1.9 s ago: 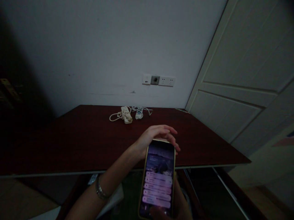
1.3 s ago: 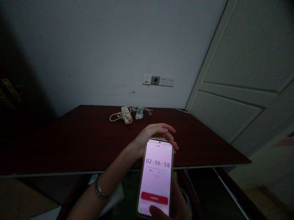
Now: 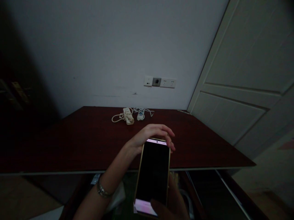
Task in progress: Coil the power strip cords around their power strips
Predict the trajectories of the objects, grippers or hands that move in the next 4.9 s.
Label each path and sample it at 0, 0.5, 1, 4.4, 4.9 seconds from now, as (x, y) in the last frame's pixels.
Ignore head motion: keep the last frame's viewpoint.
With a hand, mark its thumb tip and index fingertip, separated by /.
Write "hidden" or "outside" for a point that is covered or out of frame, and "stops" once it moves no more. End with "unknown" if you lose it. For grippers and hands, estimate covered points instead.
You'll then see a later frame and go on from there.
smartphone in yellow case: (153, 178) (153, 179) (152, 180) (205, 180) (205, 180)
left hand: (167, 135)/(173, 136) (166, 139)/(176, 140) (166, 140)/(175, 142) unknown
right hand: (158, 198)/(158, 166) (160, 194)/(158, 164) (160, 196)/(157, 165) (192, 163)/(187, 160) (166, 160)/(162, 161)

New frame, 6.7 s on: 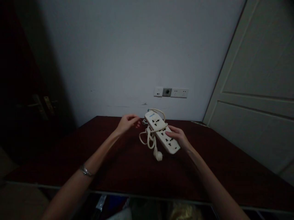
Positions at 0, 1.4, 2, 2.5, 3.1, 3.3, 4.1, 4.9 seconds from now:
cream power strip with cord: (162, 132) (156, 130) (164, 137) (167, 150) (168, 153) (167, 151) (166, 151) (157, 152)
left hand: (141, 119)/(142, 121) (155, 142)/(157, 139) (154, 135)/(156, 135) (142, 121)/(140, 124) (144, 129)/(144, 132) (145, 127)/(145, 129) (146, 127)/(146, 129) (136, 131)/(136, 133)
right hand: (165, 133)/(161, 127) (164, 136)/(161, 125) (171, 141)/(166, 132) (173, 152)/(168, 144) (173, 153)/(168, 148) (171, 152)/(166, 147) (150, 125)/(147, 125) (153, 125)/(152, 122)

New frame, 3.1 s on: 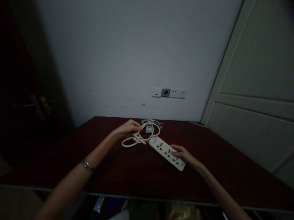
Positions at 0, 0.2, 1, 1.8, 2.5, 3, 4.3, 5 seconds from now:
cream power strip with cord: (167, 153) (166, 152) (165, 152) (155, 152) (156, 152) (155, 154) (156, 152) (156, 151)
left hand: (143, 130)/(142, 132) (144, 128)/(144, 129) (145, 128)/(144, 129) (135, 132)/(135, 133) (135, 129)/(135, 128) (135, 129)/(135, 129) (135, 124)/(135, 124) (140, 122)/(140, 124)
right hand: (171, 153)/(166, 149) (170, 152)/(165, 148) (149, 126)/(146, 125) (151, 126)/(150, 122) (142, 129)/(141, 130) (141, 129)/(141, 131) unknown

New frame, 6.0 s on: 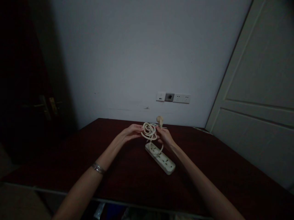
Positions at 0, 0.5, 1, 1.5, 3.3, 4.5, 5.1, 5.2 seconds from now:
left hand: (144, 131)/(147, 129) (147, 132)/(149, 129) (147, 135)/(147, 129) (144, 131)/(145, 124) (125, 151)/(123, 149) (159, 126)/(157, 126) (153, 131)/(154, 128) (148, 134)/(153, 129)
right hand: (155, 127)/(153, 130) (153, 129)/(151, 125) (153, 130)/(150, 128) (162, 122)/(159, 119) unknown

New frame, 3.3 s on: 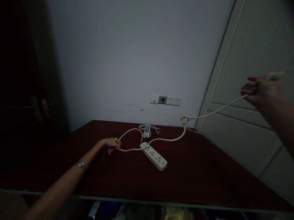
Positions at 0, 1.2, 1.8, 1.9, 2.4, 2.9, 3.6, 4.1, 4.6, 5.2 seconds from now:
left hand: (120, 151)/(118, 149) (151, 126)/(150, 126) (147, 130)/(148, 128) (142, 133)/(147, 129) (140, 142)/(147, 132) (145, 140)/(150, 136) (145, 141)/(149, 137) (144, 131)/(146, 128) (144, 137)/(147, 133) (151, 140)/(154, 139)

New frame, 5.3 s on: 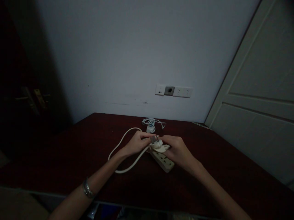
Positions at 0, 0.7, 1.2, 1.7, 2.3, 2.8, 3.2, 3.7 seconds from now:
left hand: (156, 139)/(159, 139) (146, 131)/(152, 133) (147, 127)/(151, 125) (148, 128)/(151, 128) (147, 129)/(151, 130) (148, 138)/(152, 138) (153, 130)/(154, 132) (145, 110)/(146, 113)
right hand: (158, 147)/(154, 143) (207, 117)/(200, 123) (160, 137)/(157, 142) (151, 144)/(147, 147) (151, 148)/(157, 157) (156, 137)/(157, 144) (152, 136)/(153, 138) (158, 118)/(146, 123)

